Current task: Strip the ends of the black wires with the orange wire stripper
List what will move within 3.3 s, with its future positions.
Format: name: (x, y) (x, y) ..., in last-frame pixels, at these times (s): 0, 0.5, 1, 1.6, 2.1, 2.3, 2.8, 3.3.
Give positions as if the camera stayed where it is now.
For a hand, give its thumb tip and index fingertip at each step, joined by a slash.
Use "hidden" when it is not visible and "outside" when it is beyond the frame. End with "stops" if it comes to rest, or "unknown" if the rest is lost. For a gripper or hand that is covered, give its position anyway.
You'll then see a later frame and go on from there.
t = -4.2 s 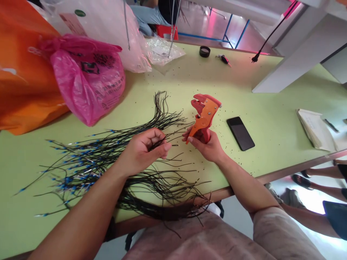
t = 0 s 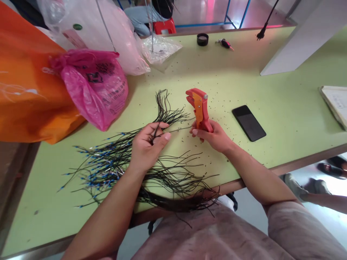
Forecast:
orange wire stripper: (200, 112) (209, 104) (204, 105) (204, 106) (168, 152) (155, 157) (145, 174) (141, 220)
bundle of black wires: (157, 182) (157, 182) (157, 182) (157, 182) (157, 182) (157, 182) (134, 189) (126, 193)
black wire: hidden hidden hidden hidden (163, 130) (152, 123) (139, 115) (136, 114)
left hand: (170, 134)/(167, 127) (192, 170)/(193, 154) (174, 140)/(176, 131) (174, 133)/(173, 135) (168, 132)/(165, 131) (163, 122)/(158, 124) (143, 115)/(142, 112) (141, 117)/(140, 114)
right hand: (190, 132)/(193, 128) (198, 122)/(200, 121) (196, 124)/(198, 122) (198, 123)/(201, 122) (181, 158)/(171, 149) (170, 160)/(159, 152) (164, 168)/(155, 157) (162, 218)/(155, 201)

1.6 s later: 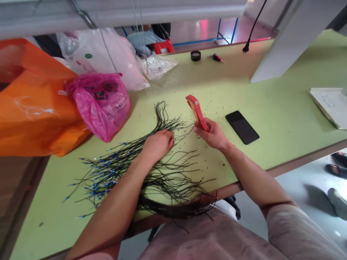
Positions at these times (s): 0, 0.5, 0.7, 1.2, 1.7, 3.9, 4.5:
orange wire stripper: (197, 113) (165, 158) (153, 163) (144, 180) (140, 226) hidden (193, 121)
bundle of black wires: (160, 186) (160, 186) (160, 186) (157, 190) (142, 196) hidden (160, 196)
black wire: hidden (161, 138) (151, 131) (138, 125) (136, 125) (170, 126) (171, 132)
left hand: (172, 140)/(171, 142) (166, 140)/(164, 139) (161, 130)/(157, 133) (142, 125)/(141, 123) (140, 127)/(140, 125) (177, 126)/(176, 126) (175, 133)/(174, 130)
right hand: (192, 129)/(195, 128) (178, 163)/(168, 155) (167, 165)/(157, 159) (162, 173)/(153, 163) (160, 223)/(154, 207) unknown

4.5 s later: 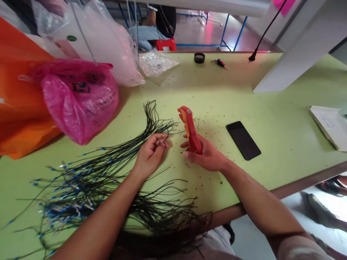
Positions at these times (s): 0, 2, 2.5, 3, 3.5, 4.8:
orange wire stripper: (190, 130) (175, 144) (174, 152) (174, 151) (176, 145) (202, 123)
black wire: (164, 140) hidden (145, 148) (142, 148) (145, 146) hidden
right hand: (182, 154)/(183, 140) (179, 161)/(176, 155) (179, 168)/(174, 177) (173, 166)/(176, 177) (176, 158)/(184, 173) (191, 137)/(188, 140)

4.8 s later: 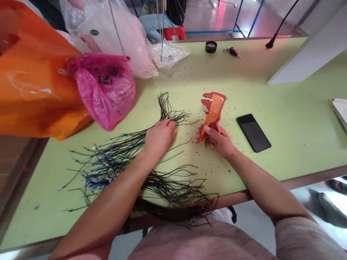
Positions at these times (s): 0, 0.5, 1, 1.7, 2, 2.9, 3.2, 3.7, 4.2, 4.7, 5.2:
orange wire stripper: (214, 114) (203, 121) (193, 131) (191, 135) (190, 136) (203, 123) (217, 110) (213, 113) (216, 113) (209, 115) (193, 130)
black wire: hidden (173, 127) (166, 128) (165, 131) (165, 132) (166, 134) hidden hidden hidden hidden hidden
black wire: hidden hidden hidden hidden hidden hidden hidden hidden hidden (181, 125) (164, 127)
left hand: (175, 130)/(175, 128) (174, 128)/(174, 127) (168, 129)/(173, 129) (170, 132)/(169, 136) (171, 134)/(168, 138) (171, 136)/(171, 140) (184, 149)/(185, 151) (181, 142)/(185, 141) (188, 126)/(188, 126) (183, 128)/(183, 123) (171, 129)/(167, 130)
right hand: (204, 127)/(200, 130) (196, 136)/(195, 139) (193, 149)/(190, 151) (193, 154)/(189, 157) (189, 153)/(190, 159) (198, 138)/(198, 148) (208, 126)/(204, 132) (206, 126)/(201, 134) (208, 124)/(203, 131) (200, 134)/(198, 134) (192, 154)/(190, 147)

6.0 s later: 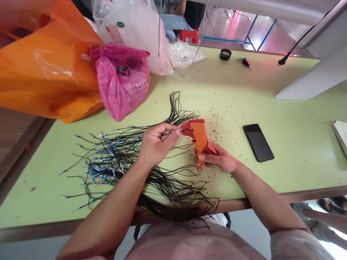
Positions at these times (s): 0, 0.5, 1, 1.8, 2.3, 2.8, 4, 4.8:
orange wire stripper: (200, 138) (201, 138) (221, 124) (230, 118) (229, 119) (204, 132) (199, 139) (197, 139)
black wire: hidden hidden hidden hidden (182, 127) (176, 141) (169, 134) (169, 134)
right hand: (197, 158)/(195, 156) (195, 157)/(205, 161) (217, 139)/(207, 141) (221, 132)/(212, 132) (217, 139)/(211, 134) (202, 156)/(198, 150) (197, 160)/(194, 158) (193, 156)/(198, 162)

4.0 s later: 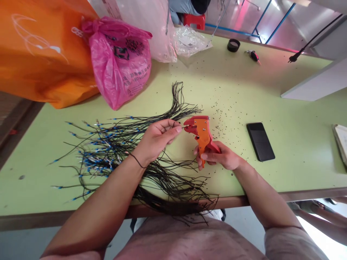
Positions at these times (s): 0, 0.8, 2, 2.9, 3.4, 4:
orange wire stripper: (203, 135) (201, 135) (206, 133) (203, 137) (214, 126) (228, 117)
left hand: (186, 130)/(179, 129) (185, 128)/(176, 130) (187, 129)/(180, 130) (183, 134)/(178, 135) (183, 131)/(178, 133) (202, 165)/(206, 152)
right hand: (200, 157)/(196, 155) (197, 153)/(200, 159) (206, 158)/(201, 155) (201, 153)/(202, 160) (209, 138)/(210, 148) (218, 130)/(213, 136)

